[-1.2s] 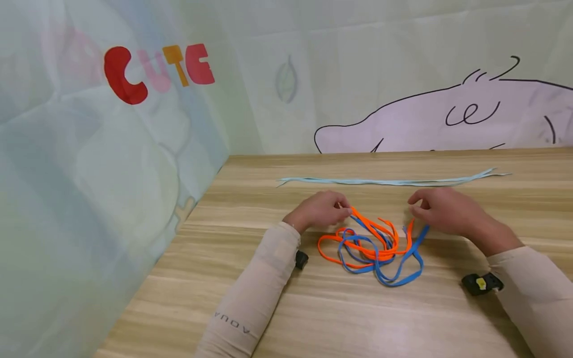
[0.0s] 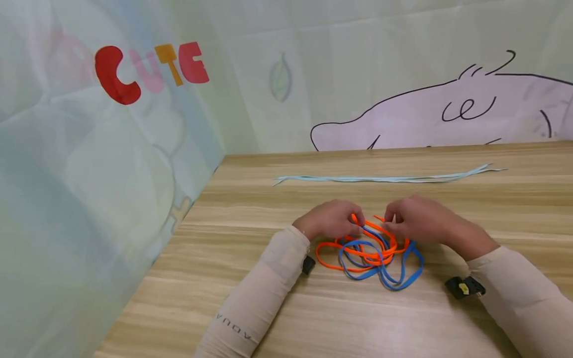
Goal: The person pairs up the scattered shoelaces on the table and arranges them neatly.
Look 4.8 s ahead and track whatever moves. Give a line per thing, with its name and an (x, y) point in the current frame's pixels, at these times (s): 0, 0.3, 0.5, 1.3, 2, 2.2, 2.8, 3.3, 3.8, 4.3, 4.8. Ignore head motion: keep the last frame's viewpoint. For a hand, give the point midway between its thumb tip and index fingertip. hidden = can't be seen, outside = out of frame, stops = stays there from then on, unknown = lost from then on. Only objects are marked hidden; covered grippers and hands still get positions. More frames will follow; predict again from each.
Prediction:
orange shoelace: (380, 247) (379, 245) (378, 243) (386, 229) (382, 222) (384, 219) (395, 208) (396, 181) (394, 174) (394, 166) (394, 159)
left hand: (350, 231) (347, 232) (345, 231) (345, 223) (354, 204) (352, 203) (336, 185) (314, 172) (301, 170) (295, 168) (288, 166)
right hand: (371, 227) (370, 232) (373, 237) (373, 217) (368, 206) (369, 202) (379, 189) (386, 180) (389, 176) (399, 167) (412, 159)

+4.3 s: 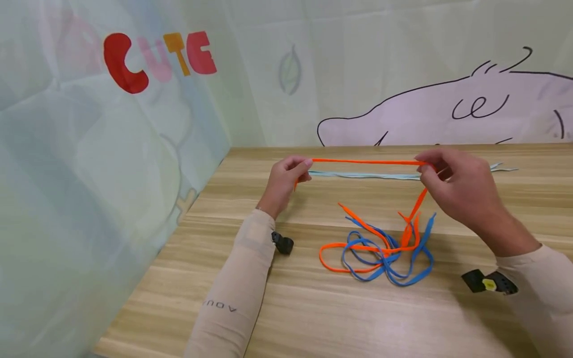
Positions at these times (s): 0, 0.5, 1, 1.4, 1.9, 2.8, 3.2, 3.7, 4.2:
orange shoelace: (403, 163) (403, 156) (403, 151) (405, 147) (401, 148) (404, 157) (405, 162) (402, 168) (403, 172)
left hand: (301, 163) (295, 161) (291, 162) (289, 162) (288, 164) (285, 165) stops
right hand: (409, 164) (422, 156) (433, 149) (451, 138) (458, 138) (472, 153) (480, 157) (485, 163) (491, 165)

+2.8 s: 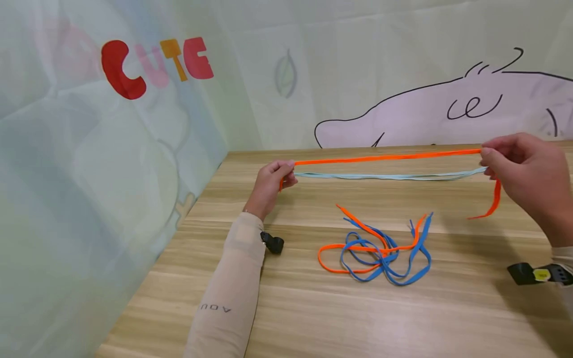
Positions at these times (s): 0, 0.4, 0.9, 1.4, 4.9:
orange shoelace: (401, 157) (402, 162) (399, 168) (400, 172) (403, 203)
left hand: (284, 167) (285, 168) (282, 169) (282, 169) (270, 184)
right hand: (467, 152) (475, 156) (480, 162) (486, 164) unknown

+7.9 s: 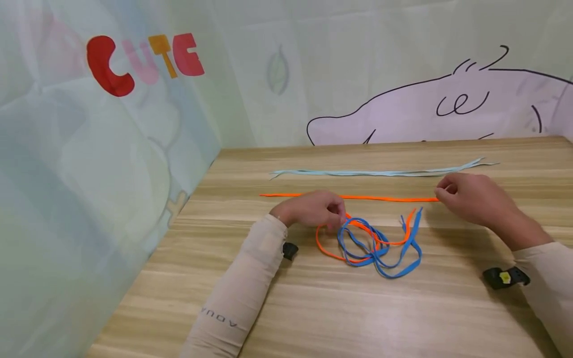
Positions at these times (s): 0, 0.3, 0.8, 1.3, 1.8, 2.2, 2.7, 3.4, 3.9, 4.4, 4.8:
orange shoelace: (353, 227) (352, 220) (353, 211) (352, 202) (356, 198) (360, 200) (359, 197) (351, 181) (348, 176) (348, 171) (348, 167)
left hand: (328, 222) (332, 216) (340, 209) (341, 204) (344, 200) (346, 200) (343, 195) (331, 182) (324, 176) (318, 172) (313, 167)
right hand: (423, 191) (415, 192) (396, 195) (375, 198) (365, 203) (362, 208) (370, 210) (392, 191) (399, 180) (403, 173) (407, 170)

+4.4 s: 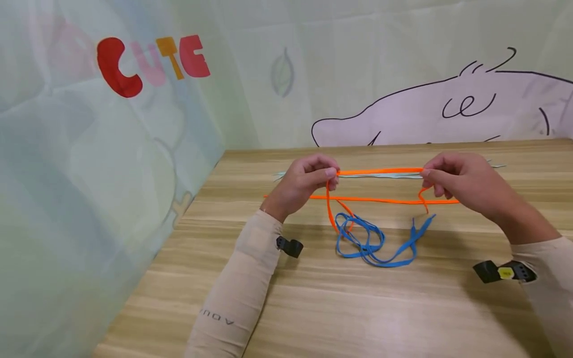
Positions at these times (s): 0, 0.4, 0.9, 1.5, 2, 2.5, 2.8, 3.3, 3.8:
orange shoelace: (354, 172) (354, 168) (356, 163) (359, 155) (369, 153) (370, 154) (371, 157) (372, 159) hidden
left hand: (324, 173) (319, 168) (311, 162) (294, 154) (287, 152) (279, 152) (278, 154) (274, 155) unknown
right hand: (409, 175) (414, 171) (421, 167) (428, 161) (440, 156) (442, 156) stops

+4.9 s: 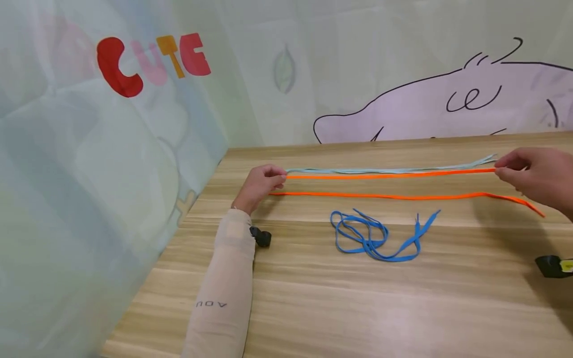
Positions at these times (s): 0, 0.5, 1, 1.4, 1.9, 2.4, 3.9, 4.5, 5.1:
orange shoelace: (392, 176) (396, 183) (396, 191) (398, 195) stops
bunch of blue shoelaces: (379, 238) (379, 238) (379, 238) (379, 238) (379, 238) (379, 238) (379, 238) (379, 245) (380, 255)
left hand: (275, 176) (277, 181) (274, 188) (271, 187) (267, 186) (267, 181) (329, 206) (340, 226) (335, 230)
right hand: (481, 170) (495, 177) (491, 188) (489, 194) (494, 191) (484, 189) (401, 197) (370, 220) (359, 244)

